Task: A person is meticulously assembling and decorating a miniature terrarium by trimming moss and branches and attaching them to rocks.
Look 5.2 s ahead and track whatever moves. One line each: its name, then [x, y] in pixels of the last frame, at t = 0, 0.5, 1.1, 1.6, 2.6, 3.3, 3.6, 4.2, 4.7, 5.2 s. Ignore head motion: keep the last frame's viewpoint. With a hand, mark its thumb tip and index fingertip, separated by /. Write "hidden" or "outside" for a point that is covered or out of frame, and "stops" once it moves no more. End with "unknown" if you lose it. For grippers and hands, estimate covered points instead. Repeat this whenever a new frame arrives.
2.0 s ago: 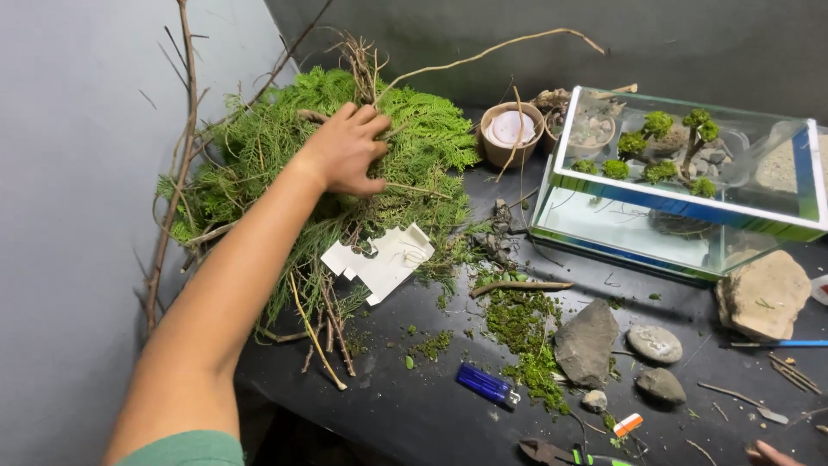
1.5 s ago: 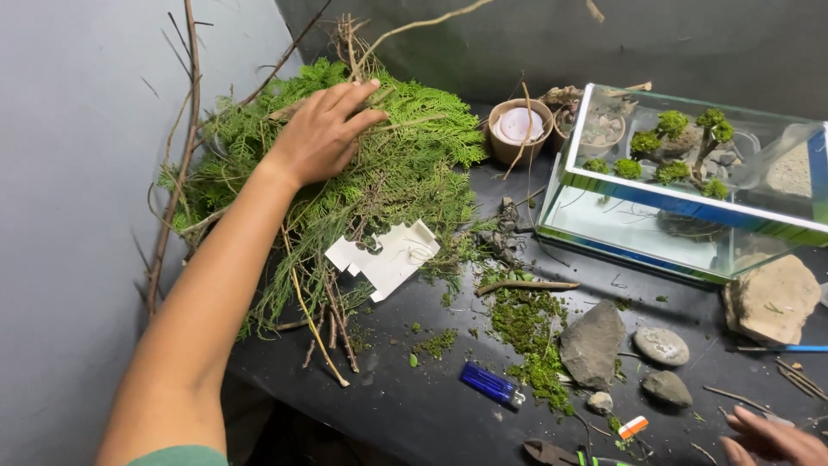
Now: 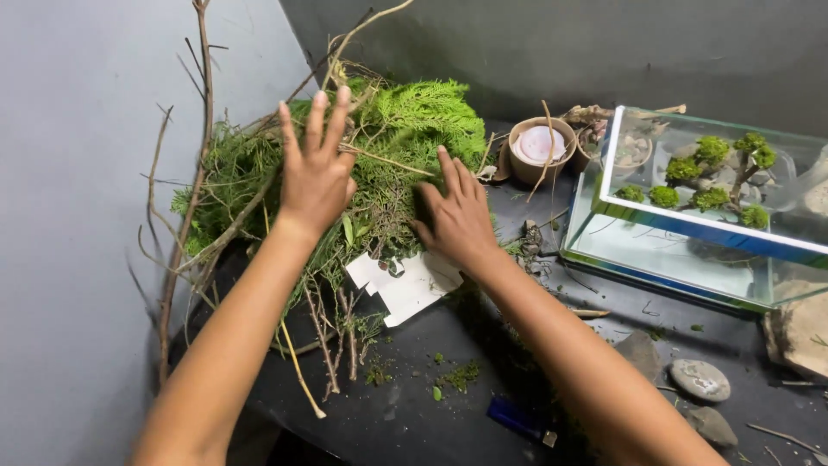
gnarled root branch with long thin tendril: [335, 80] [325, 83] [327, 91] [325, 93] [389, 132] [395, 140] stops
large bunch of green cypress foliage: [369, 162] [374, 153] [373, 159] [379, 156] [359, 167] stops
tiny green sprig: hidden hidden hidden hidden hidden hidden [345, 214] [362, 227] [382, 217] [367, 214]
left hand: [344, 167]/[345, 161] [344, 155]/[340, 150] [336, 151]/[336, 148] [330, 149]/[333, 149] [387, 244]/[380, 224] [353, 239]/[348, 231] [344, 252]/[339, 241] [353, 239]/[352, 237] [375, 222]/[360, 217] [363, 215]/[357, 215]
right hand: [412, 223]/[416, 188] [411, 237]/[416, 203] [389, 202]/[419, 173] [442, 193]/[459, 183] [436, 230]/[456, 193] [434, 231]/[453, 190] [423, 223]/[439, 179] [376, 234]/[375, 227] [388, 223]/[380, 228] [399, 244]/[393, 217]

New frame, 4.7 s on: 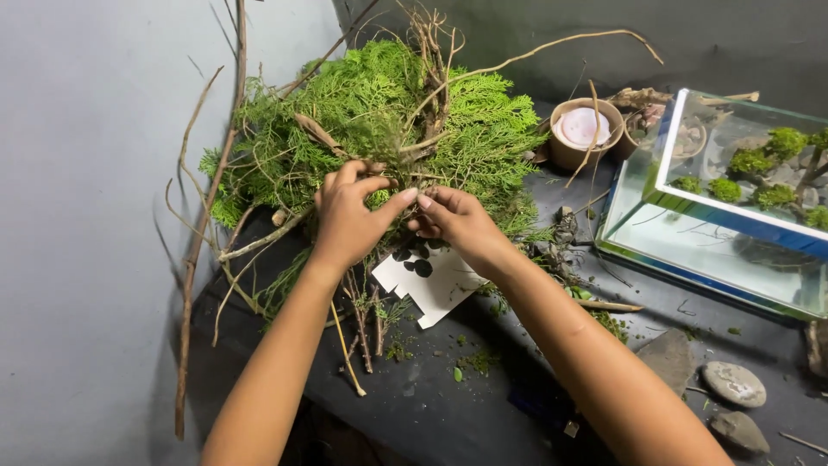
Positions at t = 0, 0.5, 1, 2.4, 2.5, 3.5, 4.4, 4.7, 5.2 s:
tiny green sprig: [415, 192] [400, 188] [557, 273] [679, 344] [679, 345] hidden hidden hidden hidden
drooping dark green needle sprig: [287, 282] [287, 282] [287, 282] [287, 282] [287, 282] [287, 282] [351, 253] [384, 261] [460, 289]
left hand: [409, 196]/[391, 190] [397, 188]/[389, 189] [555, 283]/[550, 264] [676, 342]/[671, 338] [678, 339]/[674, 334] [578, 254]/[575, 248] [379, 221]/[370, 207] [404, 230]/[403, 223] [480, 224]/[473, 216]
right hand: [422, 198]/[411, 204] [433, 221]/[427, 193] [569, 271]/[564, 256] [823, 400]/[822, 361] [824, 401]/[823, 361] [785, 383]/[782, 351] [536, 307]/[528, 287] [475, 257]/[469, 229] [483, 282]/[479, 249]

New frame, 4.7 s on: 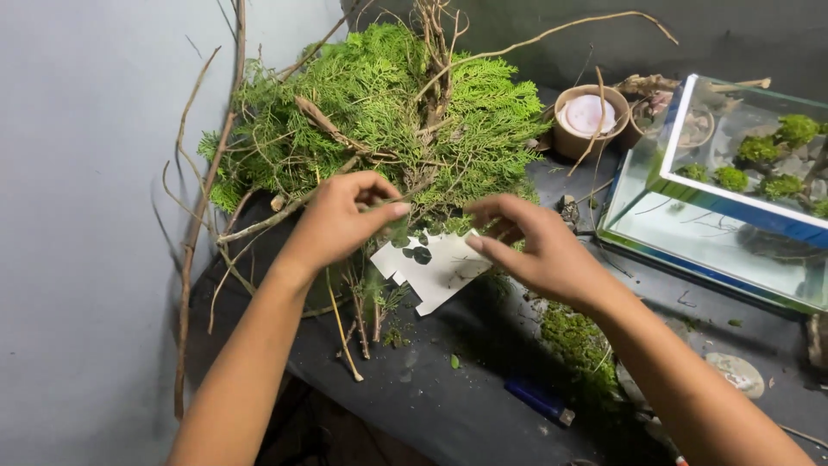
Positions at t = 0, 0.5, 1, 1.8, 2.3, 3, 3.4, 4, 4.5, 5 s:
drooping dark green needle sprig: [382, 246] [457, 274] [481, 279] [501, 289] [577, 343] [648, 393] [646, 385] [667, 376] [566, 319] [412, 216]
left hand: [401, 214]/[401, 207] [477, 208]/[471, 201] [488, 214]/[485, 207] [519, 259]/[506, 218] [599, 313]/[589, 270] [654, 355]/[657, 332] [641, 337]/[653, 325] [676, 355]/[679, 312] [604, 285]/[606, 269] [436, 189]/[439, 169]
right hand: [472, 242]/[467, 213] [479, 267]/[476, 234] [515, 295]/[511, 267] [545, 319]/[536, 284] [616, 309]/[610, 259] [685, 334]/[682, 309] [689, 335]/[698, 308] [734, 319]/[733, 301] [625, 248]/[627, 220] [585, 260]/[583, 221]

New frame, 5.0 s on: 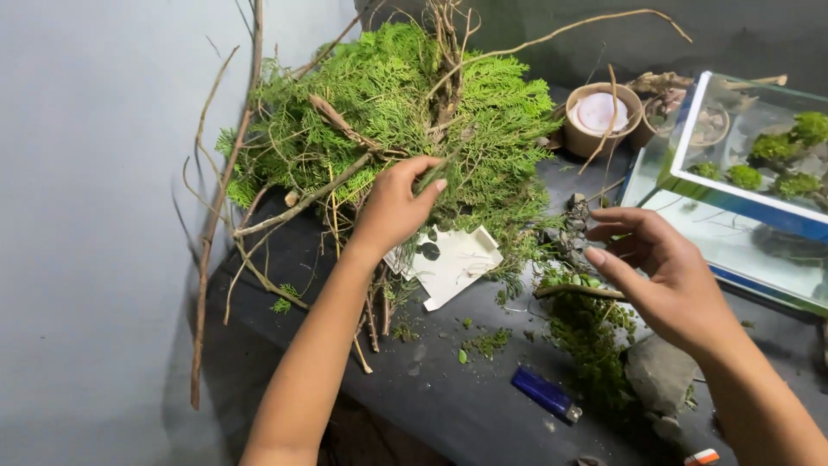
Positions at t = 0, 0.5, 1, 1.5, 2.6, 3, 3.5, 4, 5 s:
long brown branch: [243, 132] [243, 132] [253, 42] [256, 46] [239, 95] stops
drooping dark green needle sprig: [420, 214] [425, 198] stops
feathery green cypress sprig: hidden hidden hidden hidden hidden [254, 172] [228, 130] [162, 57] [585, 230]
left hand: [444, 188]/[447, 168] [422, 164]/[402, 134] [250, 61]/[261, 43] [255, 97]/[300, 78] [245, 143]/[254, 121] [229, 213]/[234, 179] [122, 105]/[130, 81] outside [656, 96]/[630, 99]
right hand: [591, 258]/[589, 220] [518, 242]/[514, 214] [516, 278]/[506, 252] [626, 357]/[610, 324] [654, 373]/[647, 341] [657, 377]/[649, 348] [655, 385]/[651, 347] [671, 389]/[664, 354] [642, 260]/[624, 216]

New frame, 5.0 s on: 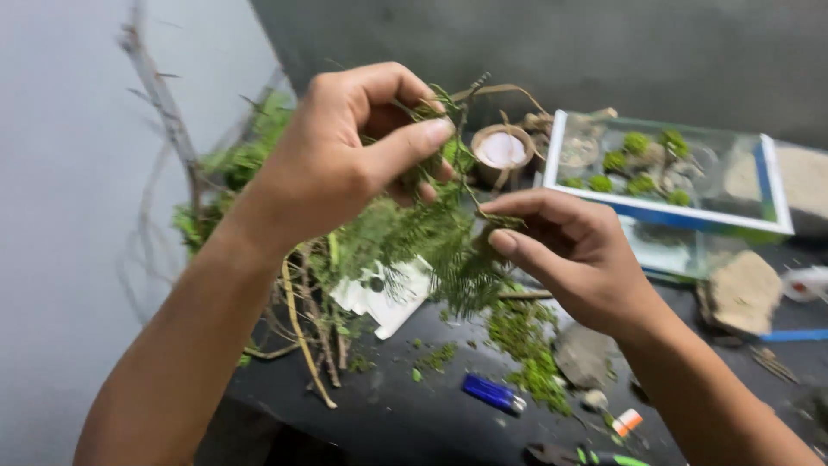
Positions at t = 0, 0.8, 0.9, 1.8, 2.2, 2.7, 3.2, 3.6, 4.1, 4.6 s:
feathery green cypress sprig: [446, 227] [565, 328] [564, 334] [557, 341] [558, 341] [564, 341] stops
left hand: [450, 132]/[442, 135] [535, 340]/[562, 307] [536, 347]/[564, 304] [533, 350]/[542, 305] [534, 354]/[539, 305] [576, 373]/[554, 272] [582, 360]/[553, 271] [581, 361]/[551, 270] [577, 356]/[557, 270] [580, 335]/[559, 253]
right hand: [497, 244]/[482, 216] [608, 324]/[604, 310] [604, 325]/[599, 312] [606, 336]/[602, 323] [610, 344]/[600, 323] [618, 339]/[609, 315] [616, 344]/[612, 314] [614, 336]/[617, 308] [598, 332]/[612, 293] [601, 336]/[618, 287]

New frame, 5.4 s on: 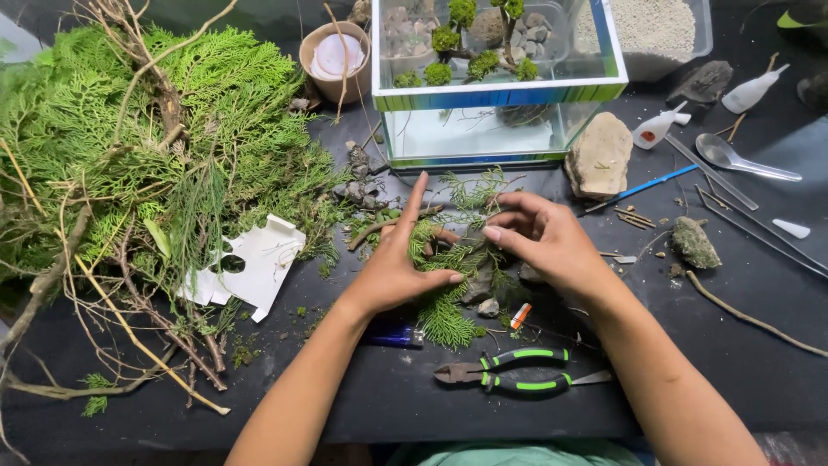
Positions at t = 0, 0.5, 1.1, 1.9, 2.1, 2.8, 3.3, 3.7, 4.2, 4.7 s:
feathery green cypress sprig: [455, 264] [455, 262] [453, 263] [453, 263] [453, 262] [453, 264] [454, 264] [476, 244] [506, 208] [486, 241]
left hand: [460, 287]/[422, 172] [463, 287]/[423, 173] [462, 286]/[421, 175] [462, 288]/[417, 175] [463, 287]/[416, 174] [462, 287]/[415, 174] [463, 288]/[416, 175] [452, 270]/[427, 183] [430, 259]/[455, 235] [460, 276]/[445, 225]
right hand: [491, 237]/[491, 199] [487, 242]/[492, 201] [488, 238]/[485, 215] [484, 244]/[480, 211] [483, 244]/[481, 212] [487, 245]/[484, 214] [487, 242]/[486, 217] [526, 217]/[593, 133] [590, 218]/[592, 211] [517, 276]/[526, 266]

